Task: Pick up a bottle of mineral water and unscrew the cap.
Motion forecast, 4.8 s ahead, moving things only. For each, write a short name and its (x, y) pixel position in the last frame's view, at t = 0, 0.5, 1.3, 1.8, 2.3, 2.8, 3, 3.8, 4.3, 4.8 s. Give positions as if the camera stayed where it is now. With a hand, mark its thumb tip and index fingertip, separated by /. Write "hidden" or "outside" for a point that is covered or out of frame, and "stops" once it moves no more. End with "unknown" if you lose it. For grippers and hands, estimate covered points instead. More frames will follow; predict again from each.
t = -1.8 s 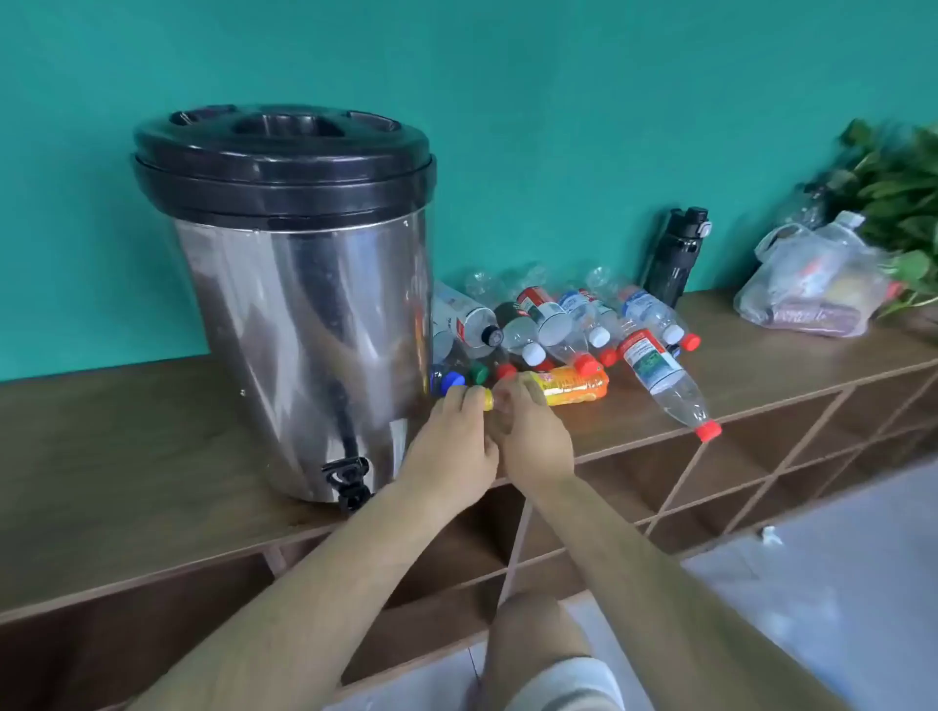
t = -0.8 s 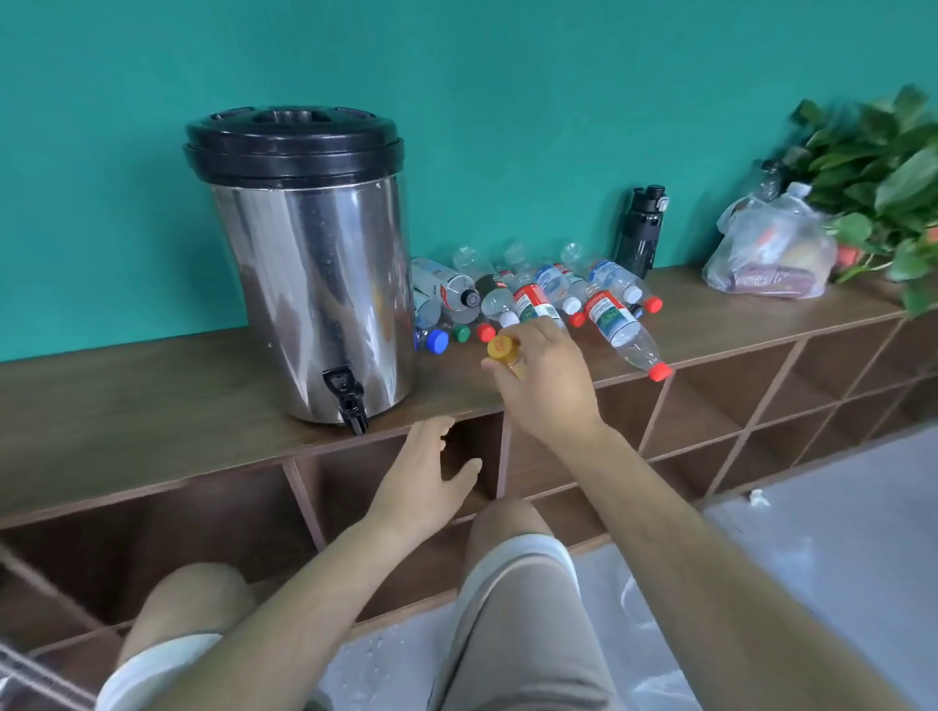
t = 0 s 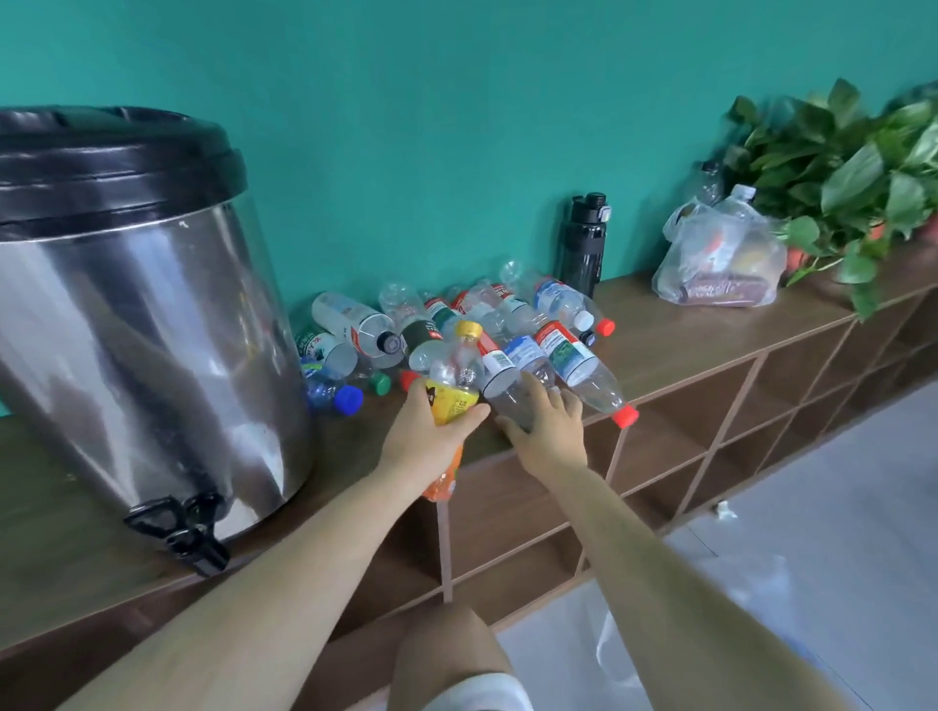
orange drink bottle: (450, 410) (432, 423) (408, 419) (402, 426) stops
mineral water bottle with red and white label: (497, 374) (482, 355) (501, 315) (589, 298) (652, 297) (628, 301) (636, 298) (730, 309) (623, 402) (266, 660)
red bottle cap: hidden (528, 414) (536, 379) (608, 371) (664, 366) (652, 368) (660, 367) (753, 397) (729, 457) hidden
yellow bottle cap: (467, 331) (501, 439) (487, 410) (479, 403) (470, 396) stops
clear bottle with blue label and white cap: (525, 356) (525, 356) (525, 356) (525, 356) (546, 359) (526, 356) (527, 355) (528, 364) hidden hidden
water bottle with red and green label and red cap: (580, 369) (580, 369) (580, 369) (580, 369) (580, 369) (587, 375) (589, 374) (595, 381) stops
left hand: (486, 403)/(450, 391) (418, 448)/(445, 389) (462, 432)/(473, 383) (484, 388)/(497, 336) (582, 422)/(573, 375) (577, 392)/(594, 358) (584, 397)/(595, 359) (601, 413)/(606, 365) (635, 415)/(633, 327) (348, 670)/(300, 586)
right hand: (501, 415)/(527, 371) (494, 403)/(523, 368) (513, 358)/(527, 351) (589, 345)/(608, 350) (650, 338)/(655, 358) (636, 344)/(636, 356) (642, 343)/(646, 351) (732, 367)/(740, 372) (675, 418)/(665, 413) (364, 479)/(440, 602)

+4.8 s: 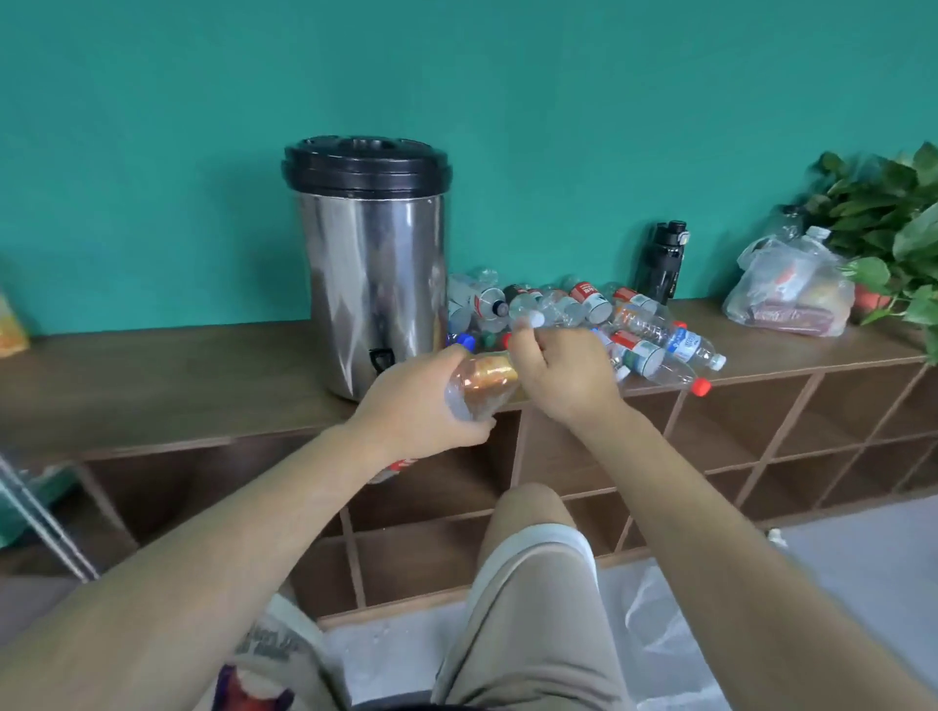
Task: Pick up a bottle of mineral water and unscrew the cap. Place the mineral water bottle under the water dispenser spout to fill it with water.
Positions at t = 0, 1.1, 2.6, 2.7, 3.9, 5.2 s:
mineral water bottle with red and white label: (457, 403) (380, 522) (388, 478) (390, 477) (389, 471) (390, 469)
red bottle cap: hidden hidden hidden hidden (460, 397) (435, 400)
black dispenser tap lever: (383, 359) (383, 359) (381, 370) (380, 377) (386, 397) (386, 397)
left hand: (493, 419)/(474, 377) (414, 507)/(393, 475) (415, 470)/(386, 441) (416, 468)/(387, 441) (414, 468)/(388, 437) (417, 463)/(389, 433)
right hand: (520, 320)/(550, 377) (446, 373)/(434, 390) (375, 370)/(384, 366) (380, 378)/(385, 374) (451, 397)/(457, 379) (466, 419)/(463, 410)

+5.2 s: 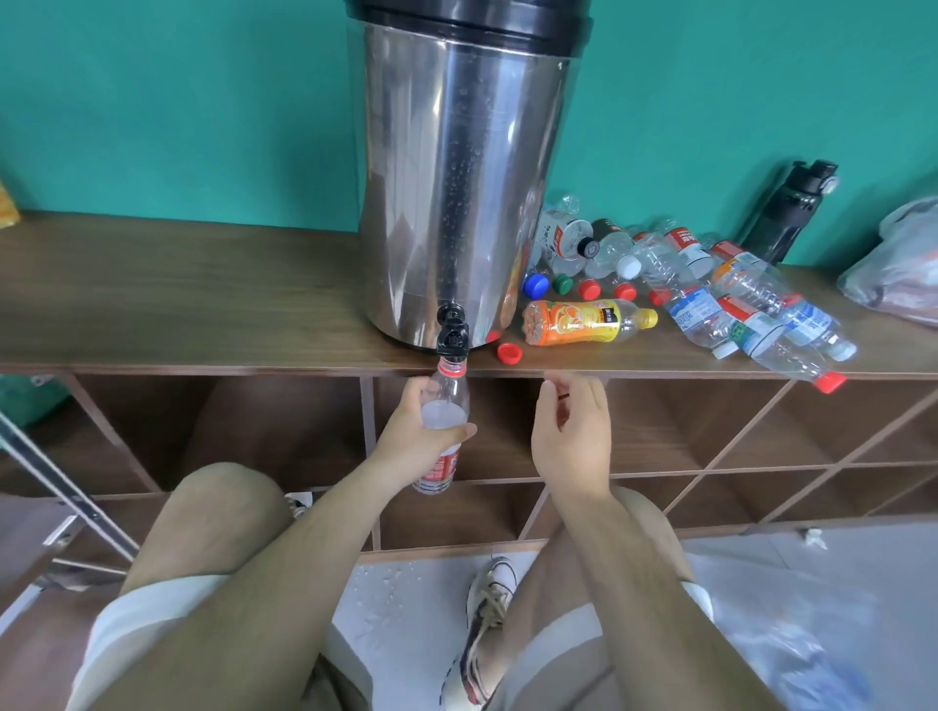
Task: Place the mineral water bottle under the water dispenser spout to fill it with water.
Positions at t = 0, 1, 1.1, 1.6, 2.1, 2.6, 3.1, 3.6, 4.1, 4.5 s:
black dispenser tap lever: (453, 342) (453, 342) (453, 342) (459, 335) (465, 329) (471, 339) stops
right hand: (550, 384)/(546, 373) (540, 389)/(534, 367) (535, 386)/(530, 364) (425, 344)/(424, 342) (478, 346)/(475, 338) (502, 354)/(475, 338) (498, 356)/(476, 337) stops

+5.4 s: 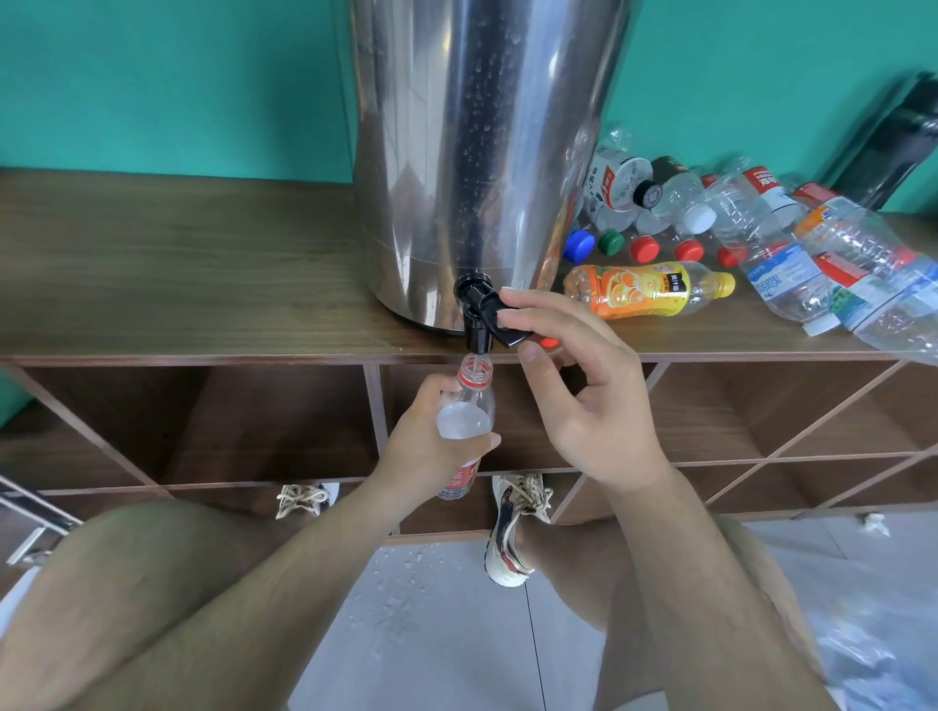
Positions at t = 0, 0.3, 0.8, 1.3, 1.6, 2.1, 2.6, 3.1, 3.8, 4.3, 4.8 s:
right hand: (535, 346)/(509, 321) (529, 345)/(508, 318) (516, 348)/(506, 318) (521, 344)/(508, 315) (521, 344)/(507, 316) (521, 344)/(508, 318) (523, 343)/(507, 318) (523, 341)/(506, 316) (529, 335)/(511, 320) (531, 334)/(510, 321) (540, 324)/(511, 313)

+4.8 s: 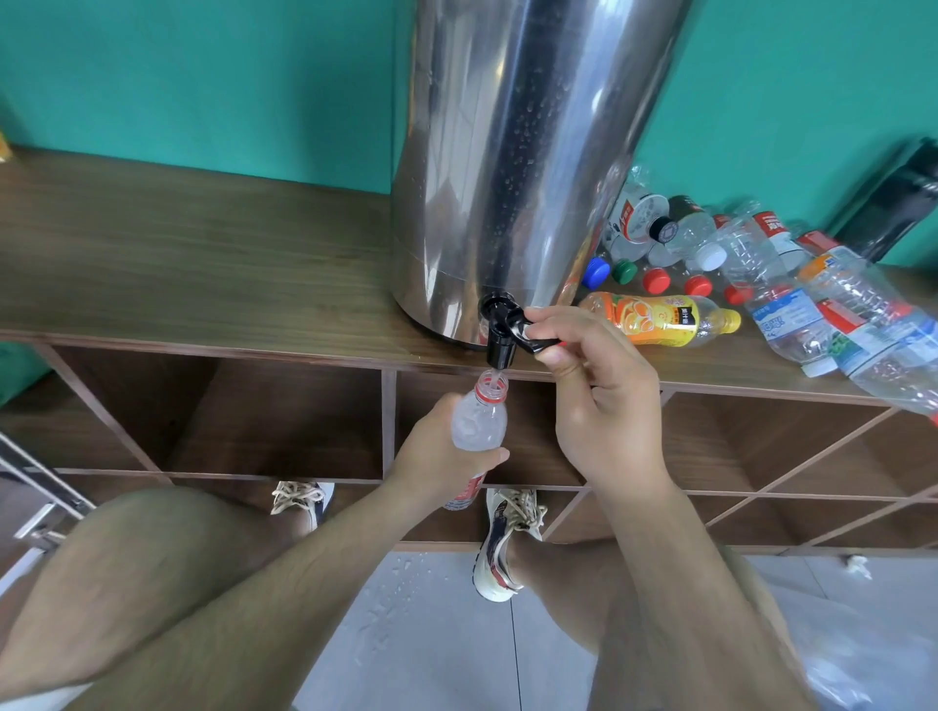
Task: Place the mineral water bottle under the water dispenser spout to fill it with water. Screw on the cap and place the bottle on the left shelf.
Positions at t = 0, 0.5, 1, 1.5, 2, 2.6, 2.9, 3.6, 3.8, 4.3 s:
mineral water bottle with red and white label: (475, 440) (477, 438) (477, 442) (499, 499) (492, 520) (506, 531) (450, 467) (179, 208) (179, 164) (194, 104)
red bottle cap: (565, 363) (565, 363) (564, 354) (546, 429) (540, 434) (568, 408) (515, 295) (151, 79) (158, 53) (177, 11)
black dispenser tap lever: (531, 334) (515, 289) stops
left hand: (510, 451)/(479, 408) (510, 449)/(483, 407) (511, 454)/(484, 410) (533, 518)/(518, 465) (544, 530)/(523, 467) (549, 532)/(545, 465) (500, 460)/(496, 392) (244, 261)/(209, 219) (231, 233)/(198, 164) (235, 161)/(198, 104)
right hand: (560, 346)/(534, 333) (591, 311)/(578, 305) (553, 349)/(566, 332) (535, 441)/(550, 425) (524, 442)/(540, 425) (516, 389)/(589, 417) (451, 273)/(553, 308) (151, 200)/(223, 143) (154, 190)/(192, 130) (201, 125)/(231, 107)

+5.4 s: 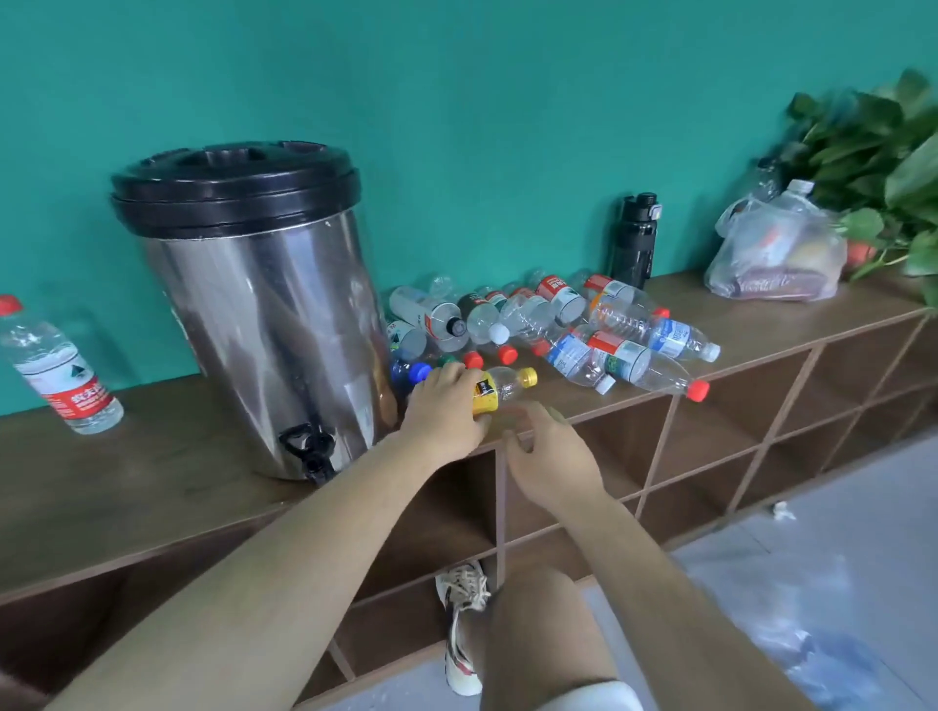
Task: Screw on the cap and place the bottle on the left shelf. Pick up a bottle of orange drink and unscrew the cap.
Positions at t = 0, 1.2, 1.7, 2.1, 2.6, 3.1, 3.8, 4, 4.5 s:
orange drink bottle: (478, 393) (337, 602) (274, 644) (311, 616) (340, 594) (317, 624) (357, 557) (364, 556) (357, 536)
yellow bottle cap: (526, 377) hidden (288, 476) (284, 509) (308, 489) (311, 450) hidden hidden hidden
left hand: (488, 416)/(477, 370) (368, 636)/(350, 575) (262, 690)/(319, 596) unknown
right hand: (510, 431)/(510, 407) (302, 441)/(380, 485) (266, 500)/(261, 508) (247, 541)/(218, 501) (305, 510)/(266, 504) (295, 480)/(275, 476) (288, 458)/(293, 425) (294, 446)/(300, 424) (304, 448)/(310, 438)

